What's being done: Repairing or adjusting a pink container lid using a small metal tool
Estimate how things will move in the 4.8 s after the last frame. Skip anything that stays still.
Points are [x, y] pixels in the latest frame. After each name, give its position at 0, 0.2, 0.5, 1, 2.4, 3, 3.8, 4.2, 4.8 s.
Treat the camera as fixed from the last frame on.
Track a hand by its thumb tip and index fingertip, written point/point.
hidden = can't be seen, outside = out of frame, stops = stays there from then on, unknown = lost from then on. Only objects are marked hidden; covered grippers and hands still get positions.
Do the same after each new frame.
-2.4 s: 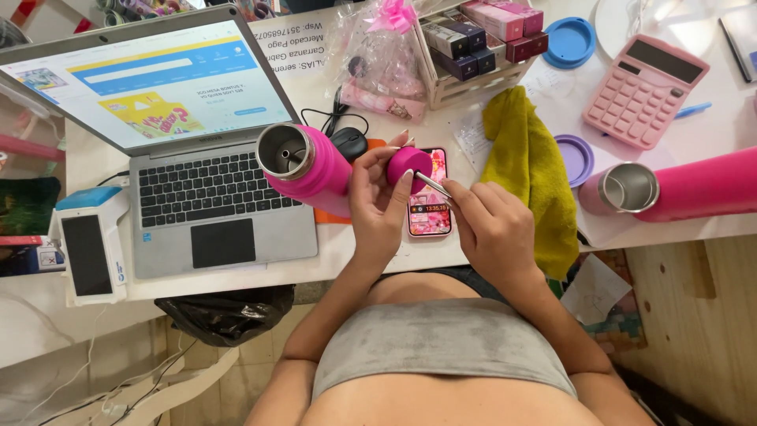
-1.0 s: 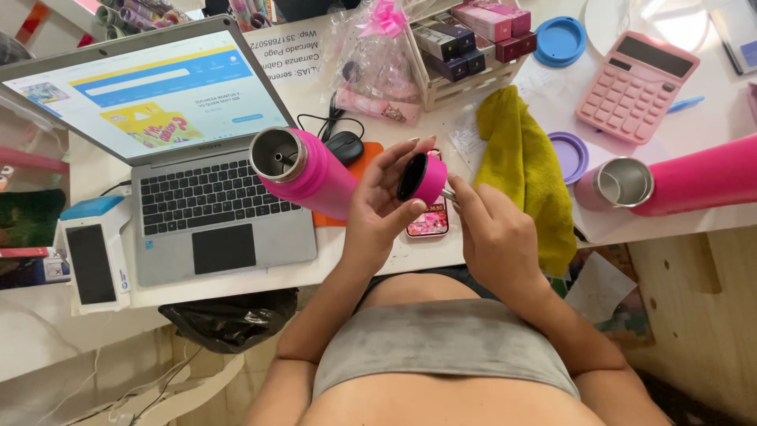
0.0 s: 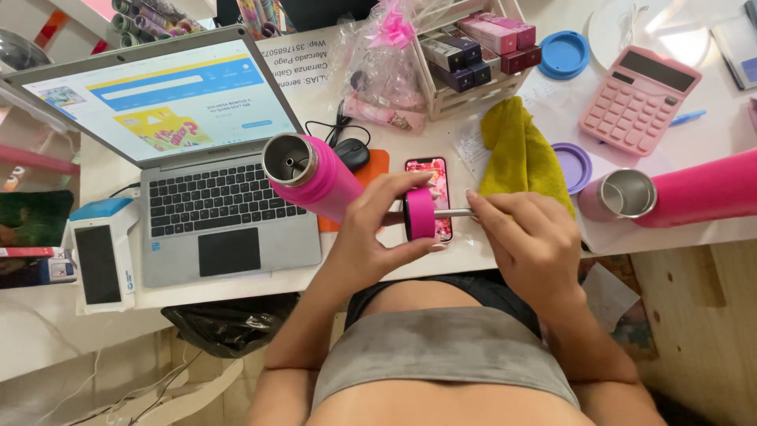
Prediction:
pink lid with black interior: [419, 215] [408, 235] [409, 231] [412, 229] [427, 231] [395, 222] [411, 214] [408, 221] [389, 245]
thin metal rod tool: [455, 213] [445, 239] [446, 239] [451, 238] [460, 227] [452, 218] [430, 214] [435, 216] [427, 251]
left hand: [442, 247]/[429, 174] [423, 262]/[428, 219] [431, 264]/[429, 225] [436, 255]/[431, 223] [456, 264]/[457, 184] [404, 192]/[406, 247] [417, 168]/[400, 237] [402, 177]/[415, 254] [401, 257]/[408, 220]
right hand: [481, 208]/[473, 201] [477, 226]/[460, 225] [473, 233]/[476, 229] [469, 238]/[484, 233] [473, 234]/[487, 224] [485, 205]/[505, 192] [474, 184]/[471, 196] [460, 188]/[455, 179] [471, 234]/[463, 243]

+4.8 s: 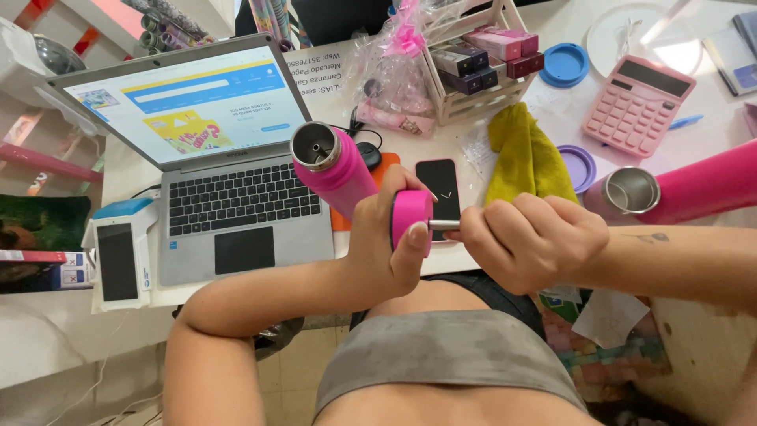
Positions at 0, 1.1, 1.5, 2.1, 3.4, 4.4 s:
pink lid with black interior: [410, 221] [414, 193] [420, 206] [436, 263] [433, 262] [427, 257]
thin metal rod tool: [447, 225] [454, 195] [450, 206] [457, 264] [459, 263] [470, 257]
left hand: [424, 227]/[427, 201] [430, 160]/[414, 219] [430, 175]/[416, 234] [456, 303]/[455, 261] [451, 302]/[453, 266] [454, 305]/[442, 271]
right hand: [488, 206]/[480, 218] [461, 205]/[488, 177] [450, 219]/[493, 204] [472, 258]/[495, 256] [487, 257]/[483, 243] [509, 245]/[516, 233]

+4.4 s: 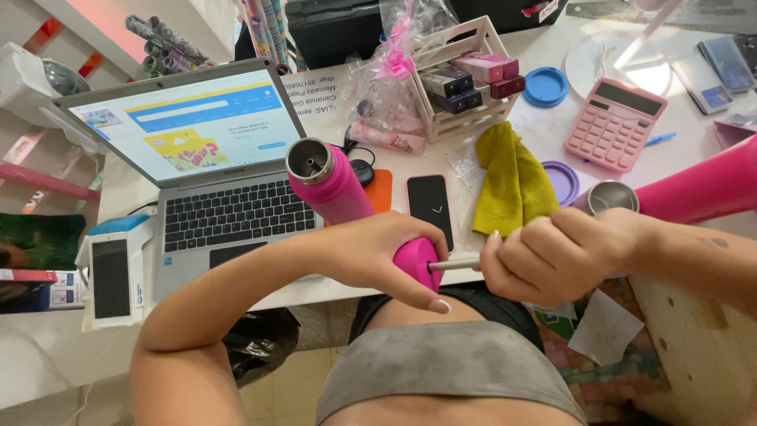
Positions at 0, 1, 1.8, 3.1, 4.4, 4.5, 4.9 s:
pink lid with black interior: [418, 265] [407, 252] [421, 270] [442, 284] [412, 188] [412, 191] [408, 195]
thin metal rod tool: [458, 264] [462, 244] [450, 271] [464, 281] [441, 195] [439, 201] hidden
left hand: [443, 310]/[433, 279] [431, 294]/[430, 267] [450, 317]/[445, 282] [451, 326]/[456, 282] [419, 149]/[412, 154] [418, 153]/[408, 159] [412, 159]/[391, 163]
right hand: [494, 252]/[500, 240] [496, 227]/[503, 206] [478, 269]/[468, 253] [489, 268]/[490, 255] [439, 201]/[438, 179] [440, 201]/[436, 183] [428, 207]/[424, 189]

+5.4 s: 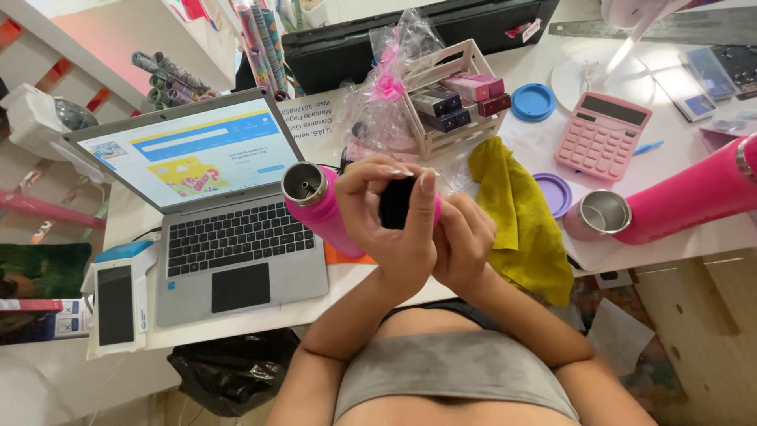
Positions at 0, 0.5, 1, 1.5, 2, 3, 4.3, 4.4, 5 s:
pink lid with black interior: [406, 204] [402, 218] [423, 247] [478, 234] [455, 227] [430, 258] [453, 221] [452, 220] [451, 212]
left hand: [430, 171]/[392, 176] [439, 185]/[380, 203] [475, 282]/[439, 269] [535, 278]/[486, 191] [510, 232]/[453, 184] [417, 318]/[492, 274] [498, 214]/[472, 161] [493, 213]/[482, 168] [494, 205]/[475, 169]
right hand: [435, 221]/[424, 209] [427, 232]/[430, 225] [452, 252]/[458, 271] [458, 240]/[460, 254] [499, 235]/[495, 242] [524, 235]/[512, 234] [489, 209]/[464, 198] [492, 212]/[465, 199] [470, 206]/[459, 190]

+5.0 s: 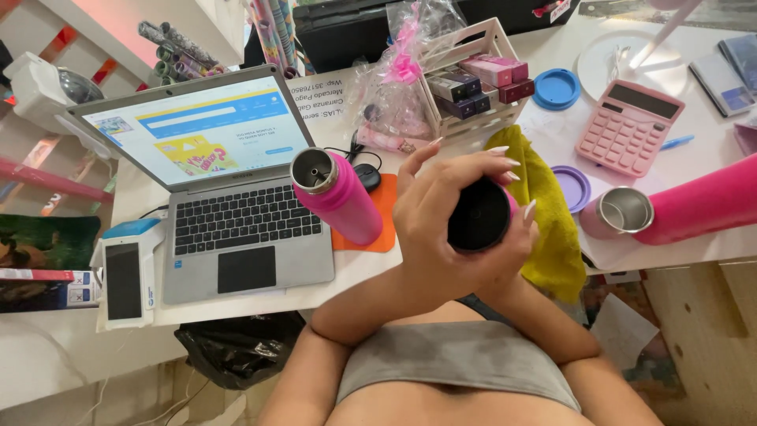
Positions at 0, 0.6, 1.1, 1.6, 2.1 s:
pink lid with black interior: [478, 214] [481, 219] [483, 226] [445, 262] [463, 199]
left hand: [526, 208]/[508, 169] [524, 205]/[507, 180] [531, 225]/[520, 201] [439, 311]/[471, 298] [512, 196]/[485, 165]
right hand: [493, 204]/[480, 185] [511, 189]/[500, 186] [535, 207]/[524, 209] [467, 190]/[460, 204] [471, 199]/[482, 193]

